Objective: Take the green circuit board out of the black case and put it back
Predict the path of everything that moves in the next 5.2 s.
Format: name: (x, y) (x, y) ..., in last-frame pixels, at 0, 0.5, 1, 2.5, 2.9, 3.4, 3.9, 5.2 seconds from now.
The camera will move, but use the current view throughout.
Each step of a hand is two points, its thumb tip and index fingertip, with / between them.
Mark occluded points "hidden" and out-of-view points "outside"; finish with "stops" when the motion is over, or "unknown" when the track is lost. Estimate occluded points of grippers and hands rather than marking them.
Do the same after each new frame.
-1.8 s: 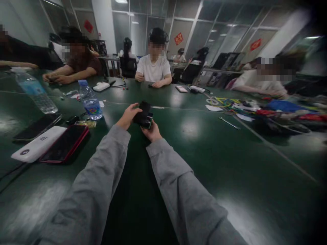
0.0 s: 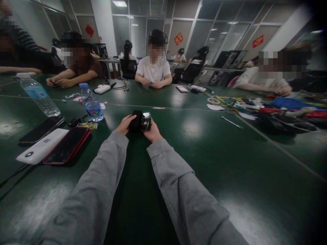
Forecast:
black plastic case: (136, 121) (141, 119) (141, 118) (129, 122) (130, 122) (131, 121) (138, 122) (131, 119)
green circuit board: (146, 121) (148, 121) (147, 122) (131, 117) (132, 118) (134, 119) hidden (148, 122)
left hand: (137, 116)/(137, 116) (142, 116)/(138, 113) (144, 116)/(138, 111) (126, 114)/(133, 114) (129, 114)/(133, 114) (131, 115)/(136, 114) (136, 116)/(139, 115) (128, 113)/(133, 114)
right hand: (150, 118)/(144, 115) (149, 118)/(143, 116) (149, 118)/(143, 117) (148, 117)/(141, 116) (143, 117)/(136, 117) (143, 116)/(138, 116) (148, 117)/(143, 116) (151, 119)/(145, 116)

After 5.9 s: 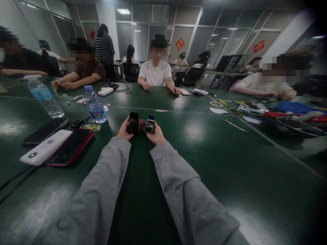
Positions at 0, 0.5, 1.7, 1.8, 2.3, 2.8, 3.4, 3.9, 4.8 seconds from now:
black plastic case: (133, 123) (136, 124) (139, 125) (140, 125) (141, 124) (140, 124) (131, 125) (135, 124) (143, 122)
green circuit board: (150, 125) (150, 124) (147, 124) (148, 125) (148, 125) (147, 125) (131, 119) (138, 121) hidden
left hand: (131, 116)/(136, 117) (134, 117)/(139, 118) (139, 119)/(139, 120) (139, 119)/(139, 120) (141, 120)/(140, 118) (141, 120)/(140, 118) (128, 118)/(133, 116) (134, 117)/(139, 117) (143, 120)/(140, 117)
right hand: (154, 121)/(146, 118) (154, 121)/(145, 118) (150, 119)/(149, 119) (150, 119)/(150, 119) (149, 120)/(152, 119) (148, 123)/(150, 119) (148, 122)/(148, 119) (149, 122)/(148, 119) (150, 121)/(148, 119)

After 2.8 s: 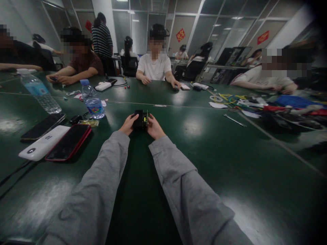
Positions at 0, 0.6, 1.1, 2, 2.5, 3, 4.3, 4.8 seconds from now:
black plastic case: (138, 119) (129, 120) (133, 119) (142, 117) (143, 119) (144, 118) (129, 116) (128, 117)
green circuit board: (146, 120) (129, 114) (136, 116) hidden hidden hidden (148, 118) (148, 118)
left hand: (139, 115)/(138, 114) (126, 113)/(132, 111) (132, 112)/(138, 112) (142, 115)/(139, 112) (146, 116)/(138, 112) (145, 116)/(141, 112) (122, 108)/(129, 109) (124, 108)/(133, 112)

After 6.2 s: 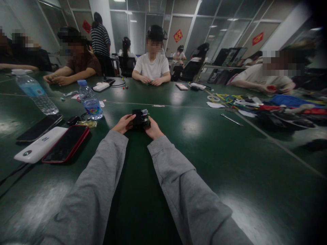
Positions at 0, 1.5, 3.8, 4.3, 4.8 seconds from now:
black plastic case: (137, 119) (137, 120) (129, 118) stops
green circuit board: (146, 118) (144, 120) hidden (132, 115) (133, 115)
left hand: (136, 116)/(135, 116) (136, 116)/(135, 115) (126, 115)/(129, 114) (126, 112)/(133, 113) (127, 110)/(130, 113)

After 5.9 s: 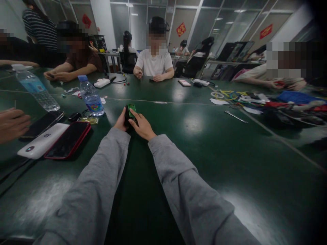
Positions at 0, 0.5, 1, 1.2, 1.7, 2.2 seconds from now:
black plastic case: (128, 117) (140, 118) (137, 118) (133, 119) (136, 117) (144, 118)
green circuit board: (132, 111) (136, 113) (139, 116) (134, 114) (140, 116) hidden
left hand: (127, 107)/(135, 110) (139, 109)/(138, 111) (133, 109)/(140, 111) (129, 109)/(137, 109) (129, 108)/(139, 110) (139, 112)/(140, 107)
right hand: (129, 121)/(130, 109) (144, 110)/(148, 106) (150, 107)/(142, 106) (159, 109)/(148, 109) (152, 110)/(147, 110) (148, 113)/(148, 111)

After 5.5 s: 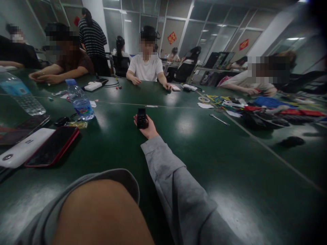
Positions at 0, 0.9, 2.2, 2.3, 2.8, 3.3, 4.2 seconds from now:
black plastic case: (142, 118) (142, 123) (132, 115) (127, 116) (128, 116) (128, 118) (128, 120)

